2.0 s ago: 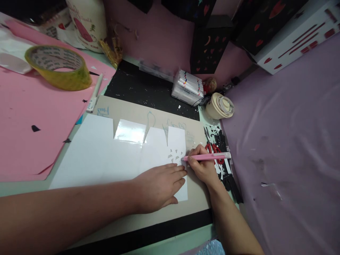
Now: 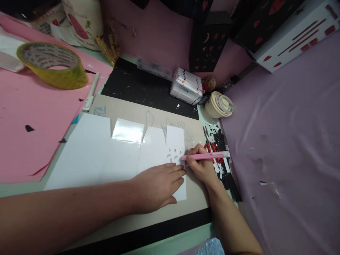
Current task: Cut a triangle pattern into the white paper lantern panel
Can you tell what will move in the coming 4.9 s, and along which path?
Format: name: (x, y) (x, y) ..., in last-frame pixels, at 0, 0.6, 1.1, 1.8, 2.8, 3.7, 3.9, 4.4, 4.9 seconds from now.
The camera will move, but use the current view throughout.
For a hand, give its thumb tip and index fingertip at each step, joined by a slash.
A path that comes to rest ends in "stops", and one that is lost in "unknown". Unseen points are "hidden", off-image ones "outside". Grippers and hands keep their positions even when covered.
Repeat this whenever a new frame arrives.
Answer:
pink pen-style craft knife: (205, 156) (205, 154) (206, 157) (206, 158) (206, 156) (211, 156) (214, 155) (209, 166) (208, 168)
right hand: (187, 157)/(193, 159) (188, 155)/(195, 158) (188, 156)/(195, 159) (186, 157)/(193, 160) (188, 155)/(195, 158) (193, 150)/(200, 158) (195, 149)/(195, 150) (190, 156)/(192, 161) (189, 158)/(190, 162)

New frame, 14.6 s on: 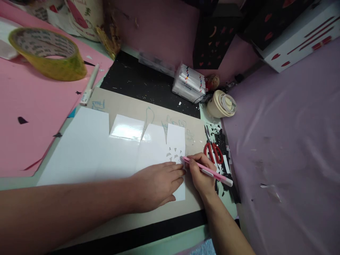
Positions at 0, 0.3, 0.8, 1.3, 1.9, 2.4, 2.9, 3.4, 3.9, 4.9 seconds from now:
right hand: (191, 159)/(188, 161) (188, 160)/(186, 161) (186, 162)/(187, 164) (185, 163)/(187, 166) (186, 165)/(187, 167) (191, 163)/(191, 165) (192, 158)/(192, 165) (189, 158)/(189, 165) (186, 163)/(187, 163) (192, 161)/(191, 157)

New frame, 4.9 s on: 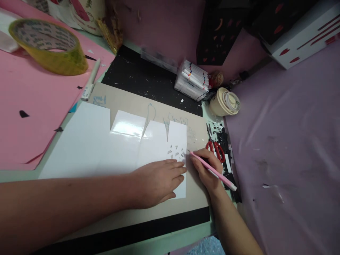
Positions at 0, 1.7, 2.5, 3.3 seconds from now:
pink pen-style craft knife: (213, 171) (223, 176) (204, 196) (203, 196)
right hand: (193, 159)/(192, 155) (220, 154)/(215, 148) (208, 180)/(203, 173) (207, 181)/(199, 173)

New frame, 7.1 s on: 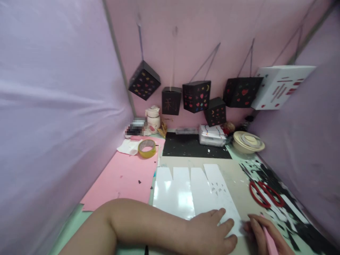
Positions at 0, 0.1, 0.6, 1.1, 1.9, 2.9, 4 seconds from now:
pink pen-style craft knife: (270, 242) outside (312, 253) (273, 212) (263, 212) (260, 211) (262, 218)
white paper lantern panel: (190, 198) (191, 200) (197, 201) (186, 191) (183, 192) stops
left hand: outside/(236, 233) outside/(237, 244) outside outside/(235, 231) outside/(237, 230) stops
right hand: (248, 220)/(249, 217) (255, 216)/(253, 216) (283, 216)/(262, 207) (246, 197)/(245, 197) (243, 198)/(244, 206) (238, 198)/(242, 208) (239, 202)/(240, 208)

